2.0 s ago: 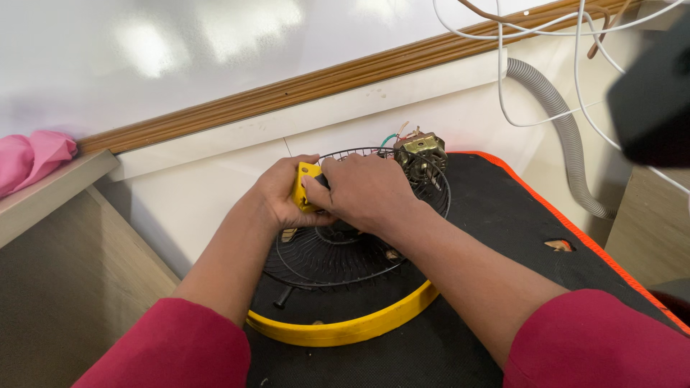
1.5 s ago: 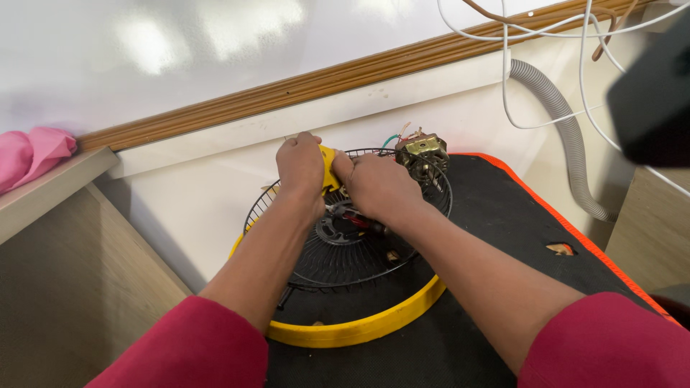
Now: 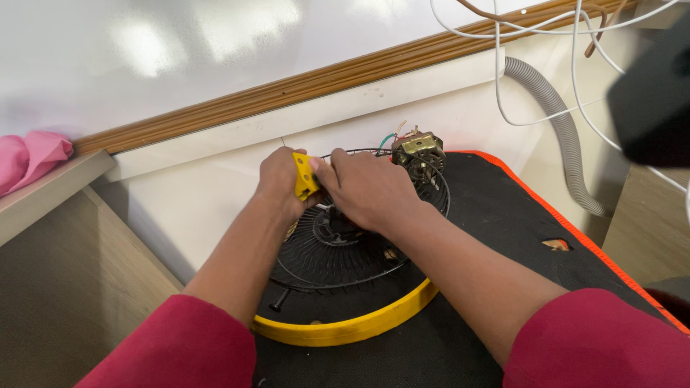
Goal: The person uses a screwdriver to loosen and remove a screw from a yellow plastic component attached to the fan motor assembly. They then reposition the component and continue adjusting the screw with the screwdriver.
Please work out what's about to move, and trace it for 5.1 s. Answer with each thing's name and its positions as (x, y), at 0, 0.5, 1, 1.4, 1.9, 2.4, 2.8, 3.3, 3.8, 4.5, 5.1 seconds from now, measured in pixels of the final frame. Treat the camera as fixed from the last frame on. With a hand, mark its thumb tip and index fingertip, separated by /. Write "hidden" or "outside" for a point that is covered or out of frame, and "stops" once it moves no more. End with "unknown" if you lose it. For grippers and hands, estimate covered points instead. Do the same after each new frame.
yellow plastic housing with black knob: (305, 176) (312, 174) (314, 180) (323, 166) (320, 175) (327, 170) (324, 172) (316, 179) (332, 167) (322, 169) (322, 168)
left hand: (293, 154)/(305, 151) (303, 153)/(314, 151) (308, 161)/(319, 159) (304, 130)/(315, 135) (311, 140)/(322, 142) (303, 137)/(317, 138) (310, 143)/(324, 141) (328, 152)/(338, 158) (304, 123)/(321, 135) (301, 142)/(316, 141) (301, 129)/(318, 136)
right hand: (318, 163)/(344, 177) (318, 168)/(343, 184) (313, 171)/(343, 181) (330, 155)/(346, 175) (334, 159)/(353, 186) (341, 158)/(361, 184) (337, 155)/(357, 190) (329, 166)/(348, 188) (339, 167)/(348, 172) (335, 154)/(354, 185) (334, 155)/(351, 180)

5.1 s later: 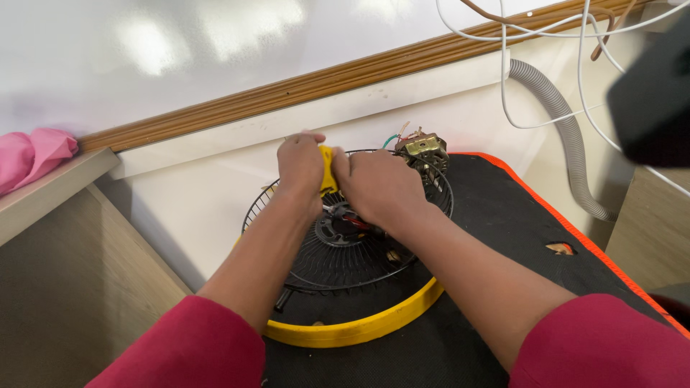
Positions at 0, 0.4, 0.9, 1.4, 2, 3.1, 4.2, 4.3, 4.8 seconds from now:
yellow plastic housing with black knob: (327, 169) (327, 174) (338, 170) (338, 169) (319, 178) (327, 182) (337, 169) (325, 171) (322, 185)
left hand: (306, 130)/(323, 137) (306, 142)/(323, 147) (313, 128)/(330, 140) (312, 121)/(327, 133) (318, 153)/(330, 152) (318, 162)/(330, 160) (311, 124)/(324, 129) (306, 143)/(319, 140) (324, 162)/(339, 163)
right hand: (339, 157)/(356, 182) (343, 162)/(358, 190) (352, 159)/(361, 178) (353, 172)/(357, 178) (329, 165)/(356, 190) (338, 163)/(359, 193) (352, 152)/(365, 186) (338, 160)/(361, 186) (333, 165)/(356, 191)

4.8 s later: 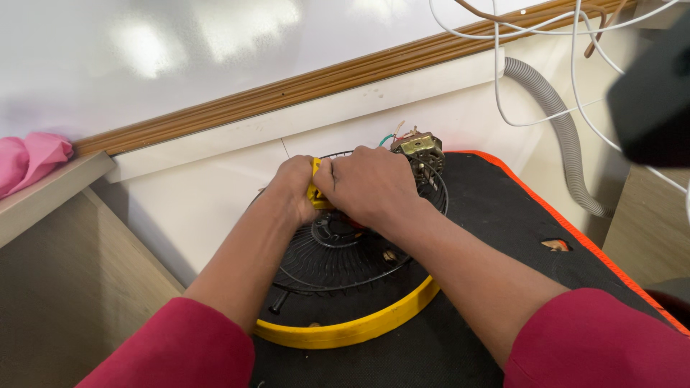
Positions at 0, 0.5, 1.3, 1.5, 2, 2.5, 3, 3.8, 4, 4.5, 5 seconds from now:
yellow plastic housing with black knob: (316, 184) (320, 167) (306, 179) (290, 182) (294, 180) (296, 180) (302, 179) (330, 185) (326, 184) (325, 184) (317, 181)
red and black screwdriver: (348, 220) (348, 220) (348, 220) (340, 214) (356, 178) (369, 156) (379, 151) (374, 183) (386, 153) (350, 156) (386, 118)
left hand: (318, 162)/(334, 162) (293, 135)/(313, 140) (278, 151)/(296, 153) (268, 157)/(291, 160) (276, 154)/(304, 167) (277, 160)/(305, 179) (290, 144)/(310, 165) (339, 153)/(342, 167) (331, 149)/(341, 167) (329, 152)/(340, 167) (307, 145)/(330, 162)
right hand: (326, 164)/(350, 190) (335, 151)/(351, 179) (347, 180)/(362, 186) (344, 239)/(361, 215) (363, 166)/(370, 162) (407, 97)/(410, 105) (444, 121)/(431, 131) (385, 111)/(396, 105) (387, 76)/(399, 66) (336, 155)/(332, 81) (394, 89)/(444, 53)

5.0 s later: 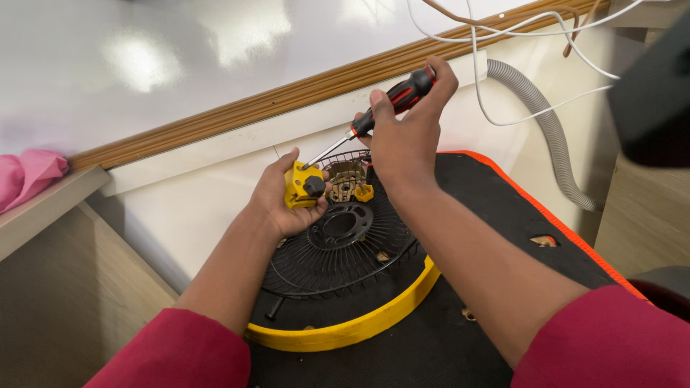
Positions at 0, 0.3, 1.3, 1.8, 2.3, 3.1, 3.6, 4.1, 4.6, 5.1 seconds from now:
yellow plastic housing with black knob: (305, 185) (306, 190) (289, 202) (284, 200) stops
red and black screwdriver: (367, 121) (358, 131) (345, 167) (338, 158) (341, 157) (342, 159) (341, 158) stops
left hand: (294, 150)/(317, 166) (297, 157)/(321, 177) (281, 167)/(291, 189) (276, 168)/(291, 188) stops
right hand: (374, 92)/(421, 54) (366, 90)/(405, 62) (386, 139)/(393, 147) (367, 133)/(373, 128) (366, 143)/(386, 123) (369, 133)/(380, 134) (365, 133)/(381, 125) (368, 128)/(375, 132) (359, 125)/(366, 130) (366, 123)/(361, 132)

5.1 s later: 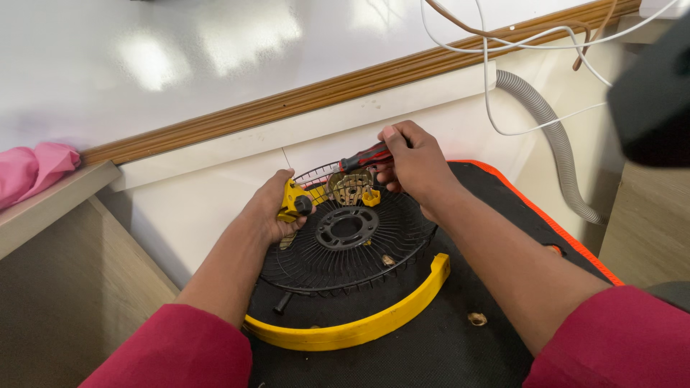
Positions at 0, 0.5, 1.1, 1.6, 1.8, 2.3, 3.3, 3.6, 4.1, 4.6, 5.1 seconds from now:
right hand: (382, 131)/(376, 139) (393, 136)/(394, 149) (383, 141)/(392, 152) (384, 139)/(393, 154) (378, 143)/(386, 139) (383, 141)/(394, 130) (390, 145)/(404, 155) (382, 136)/(402, 126) (377, 143)/(390, 134) (388, 139)/(392, 146) (387, 143)/(390, 153)

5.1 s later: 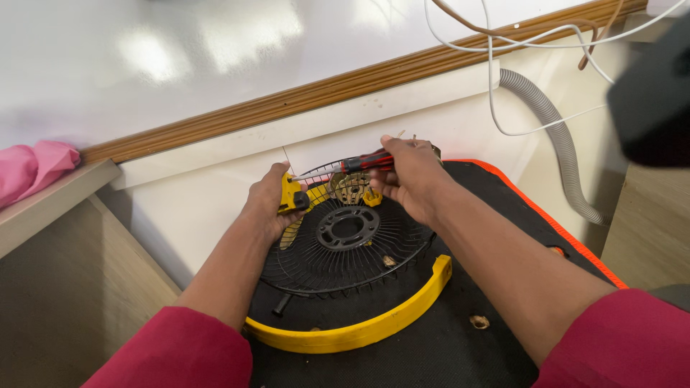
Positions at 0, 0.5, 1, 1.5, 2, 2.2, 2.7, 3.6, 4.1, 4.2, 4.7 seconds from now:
right hand: (388, 140)/(392, 151) (385, 144)/(383, 151) (388, 145)/(391, 146) (383, 148)/(396, 133) (384, 147)/(397, 137) (386, 144)/(397, 151) (388, 140)/(398, 149) (386, 145)/(386, 153) (387, 136)/(394, 148) stops

